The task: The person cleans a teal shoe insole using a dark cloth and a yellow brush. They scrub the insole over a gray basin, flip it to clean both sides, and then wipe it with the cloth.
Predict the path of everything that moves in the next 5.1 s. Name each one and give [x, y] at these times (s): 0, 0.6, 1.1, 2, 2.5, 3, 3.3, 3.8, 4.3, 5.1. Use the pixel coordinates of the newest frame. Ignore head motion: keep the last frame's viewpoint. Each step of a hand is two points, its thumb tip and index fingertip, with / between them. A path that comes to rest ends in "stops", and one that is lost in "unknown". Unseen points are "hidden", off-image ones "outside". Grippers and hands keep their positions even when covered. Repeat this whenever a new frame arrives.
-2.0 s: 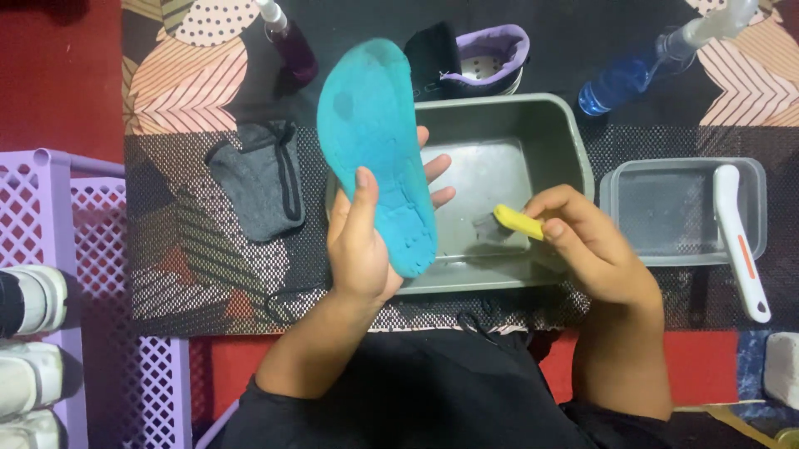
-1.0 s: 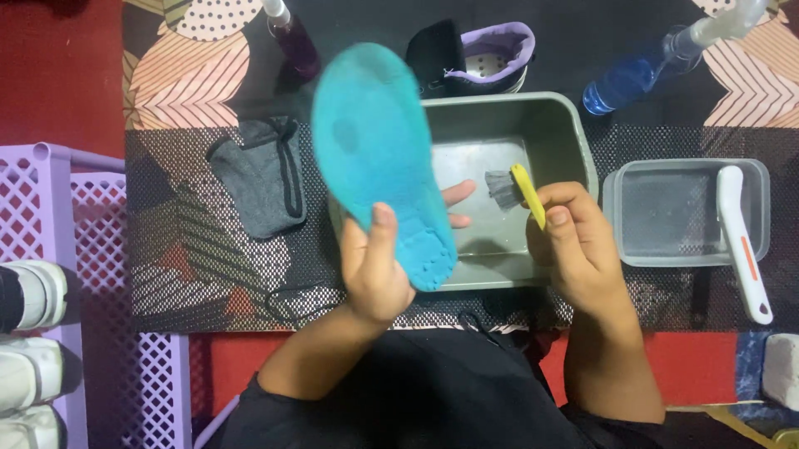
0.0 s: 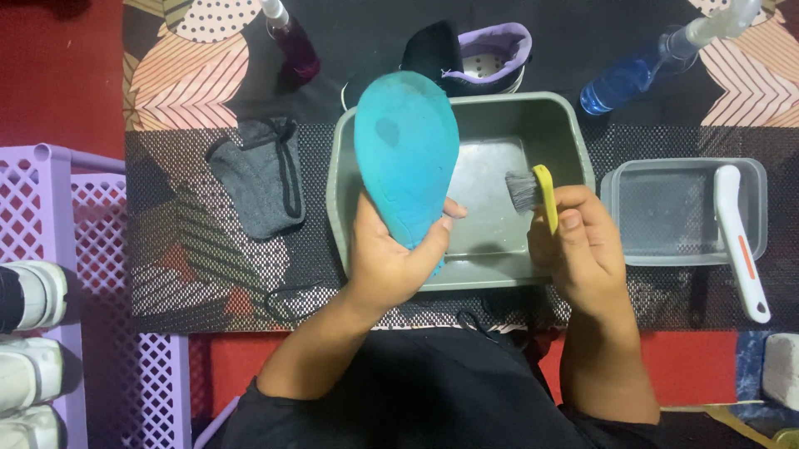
teal and gray shoe insole: [407, 165] [426, 168] [403, 162] [413, 158] [428, 166] [381, 164] [401, 170] [391, 165] [386, 169] [410, 173]
yellow brush: [546, 200] [572, 192] [469, 306] [469, 308] [467, 283] [467, 311] [463, 279] [461, 339] [496, 288] [460, 275]
left hand: [445, 220]/[419, 185] [468, 229]/[442, 188] [384, 170]/[416, 133] [392, 170]/[427, 133] [400, 176]/[447, 140] [363, 163]/[382, 122] [380, 168]/[405, 153] [379, 166]/[396, 139] [377, 157]/[377, 136] [400, 162]/[400, 154]
right hand: [570, 211]/[540, 210] [531, 222]/[528, 193] [505, 296]/[475, 280] [499, 301]/[469, 287] [500, 284]/[478, 269] [497, 294]/[471, 278] [505, 284]/[483, 270] [500, 325]/[471, 318] [517, 289]/[496, 282] [491, 277]/[468, 267]

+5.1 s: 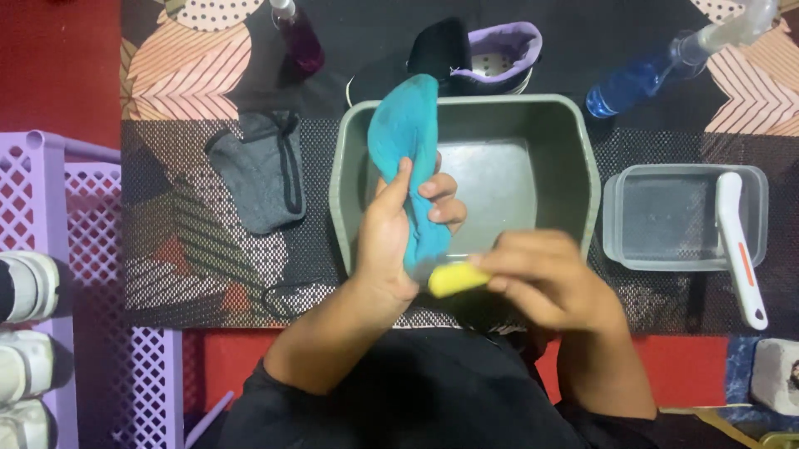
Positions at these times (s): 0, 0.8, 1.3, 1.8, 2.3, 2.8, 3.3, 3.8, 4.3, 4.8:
teal and gray shoe insole: [417, 171] [420, 172] [427, 178] [405, 169] [409, 162] [445, 170] [442, 163] [493, 204] [476, 259] [461, 237]
yellow brush: [467, 276] [470, 314] [482, 288] [535, 231] [500, 284] [469, 244] [564, 247] [517, 248] [505, 220] [520, 197]
left hand: [407, 159]/[408, 151] [414, 164]/[411, 158] [417, 164]/[425, 159] [400, 160]/[403, 147] [400, 165]/[403, 151] [428, 180]/[463, 142] [414, 194]/[477, 168] [470, 236]/[491, 199] [482, 252]/[485, 188] [446, 238]/[473, 172]
right hand: [498, 279]/[476, 268] [495, 304]/[465, 303] [529, 276]/[495, 270] [572, 238]/[543, 222] [541, 271]/[517, 268] [511, 259]/[490, 238] [579, 266]/[583, 234] [557, 254]/[556, 234] [522, 238]/[516, 208] [541, 220]/[545, 191]

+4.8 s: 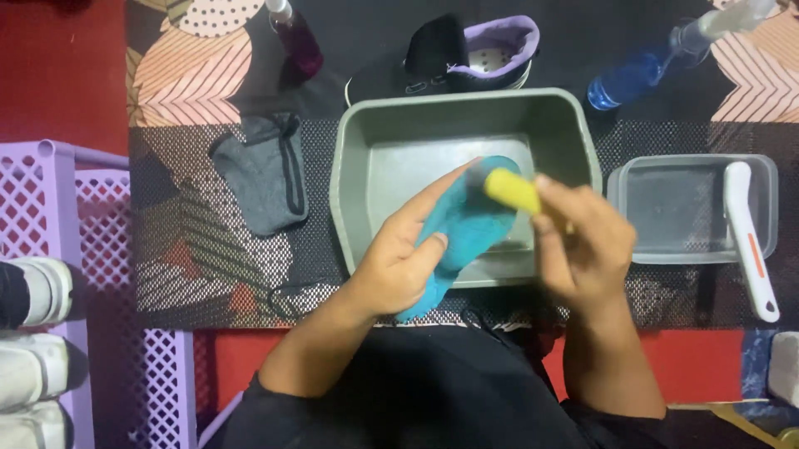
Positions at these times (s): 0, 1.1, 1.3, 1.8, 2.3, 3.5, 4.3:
teal and gray shoe insole: [459, 234] [441, 246] [440, 245] [452, 246] [445, 246] [445, 249] [472, 256]
yellow brush: [518, 193] [517, 217] [504, 267] [532, 208] [554, 233] [523, 212] [542, 264]
left hand: [444, 235]/[470, 169] [453, 196]/[460, 188] [449, 195]/[448, 190] [457, 213]/[471, 196] [450, 205]/[468, 184] [437, 190]/[445, 170] [471, 218]/[477, 197]
right hand: [540, 216]/[543, 187] [555, 234]/[541, 214] [547, 260]/[527, 242] [570, 218]/[561, 201] [568, 243]/[570, 217] [540, 233]/[533, 200] [484, 249]/[488, 218]

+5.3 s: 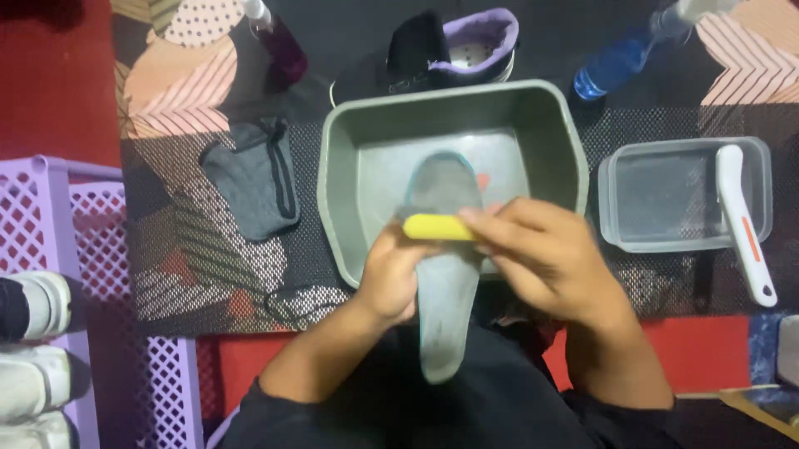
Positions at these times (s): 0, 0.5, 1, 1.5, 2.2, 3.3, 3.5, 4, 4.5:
teal and gray shoe insole: [447, 262] [423, 243] [395, 224] [425, 201] [378, 150] [419, 163] [404, 178] [416, 186] [424, 203]
yellow brush: [449, 228] [451, 264] [447, 315] [450, 232] [442, 305] [513, 206] [455, 240] [450, 259] [508, 154]
left hand: [444, 240]/[453, 197] [383, 190]/[435, 160] [346, 170]/[417, 150] [404, 191]/[424, 179] [346, 168]/[390, 145] [393, 190]/[417, 166] [375, 184]/[399, 166] [384, 180]/[414, 163] [412, 212]/[428, 178]
right hand: [507, 233]/[487, 202] [487, 270]/[457, 250] [485, 307]/[450, 294] [481, 244]/[471, 230] [477, 296]/[455, 288] [534, 234]/[522, 205] [501, 251]/[472, 236] [499, 262]/[469, 249] [540, 187]/[522, 165]

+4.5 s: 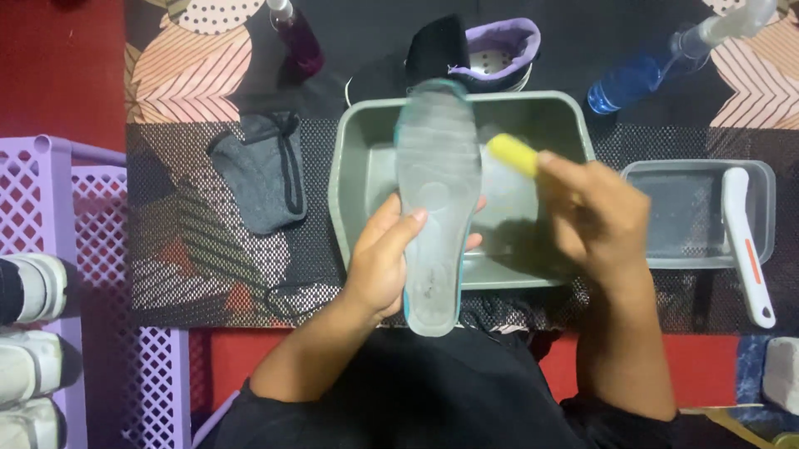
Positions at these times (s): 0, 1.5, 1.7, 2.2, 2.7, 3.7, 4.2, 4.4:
teal and gray shoe insole: [437, 203] [468, 249] [464, 265] [457, 273] [456, 270] [453, 280] [430, 258] [435, 248]
yellow brush: [524, 158] [498, 190] [487, 200] [540, 173] [471, 234] [541, 192] [468, 245] [517, 216]
left hand: [425, 212]/[441, 178] [452, 279]/[465, 204] [454, 272]/[462, 212] [451, 268]/[467, 213] [454, 267]/[462, 203] [450, 267]/[468, 219] [415, 224]/[428, 192] [416, 224]/[431, 201]
right hand: [554, 193]/[538, 170] [529, 223]/[515, 204] [525, 217]/[512, 200] [549, 203]/[545, 182] [523, 238]/[511, 220] [556, 219]/[555, 194] [521, 252]/[504, 237] [543, 222]/[542, 204]

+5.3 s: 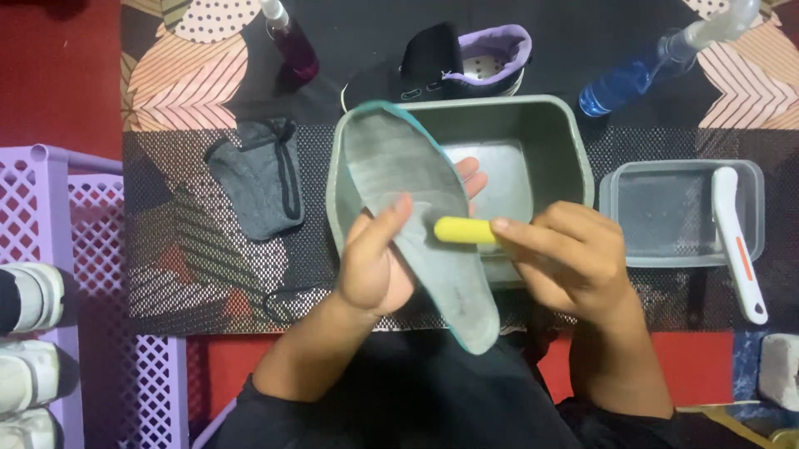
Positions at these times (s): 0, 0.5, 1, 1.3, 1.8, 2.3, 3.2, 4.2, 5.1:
teal and gray shoe insole: [419, 222] [366, 161] [330, 182] [359, 184] [226, 194] [230, 136] [191, 269] [169, 249] [396, 242]
yellow brush: [474, 231] [487, 275] [688, 234] [645, 257] [650, 270] stops
dark gray cloth: [258, 178] [258, 178] [258, 178] [258, 178] [258, 178] [254, 180] [414, 312] [400, 330] [485, 312]
left hand: [411, 199]/[443, 162] [346, 166]/[401, 139] [352, 188]/[349, 154] [343, 185]/[377, 157] [240, 209]/[263, 173] [254, 173]/[194, 127] [315, 337]/[286, 232] [255, 272]/[196, 198] [447, 282]/[439, 263]
right hand: [510, 242]/[500, 223] [518, 280]/[501, 260] [681, 267]/[713, 242] [651, 275]/[662, 262] [692, 265]/[714, 259] [599, 251]/[604, 256] [437, 320]/[418, 310] [556, 391]/[552, 381] [503, 318]/[515, 275]

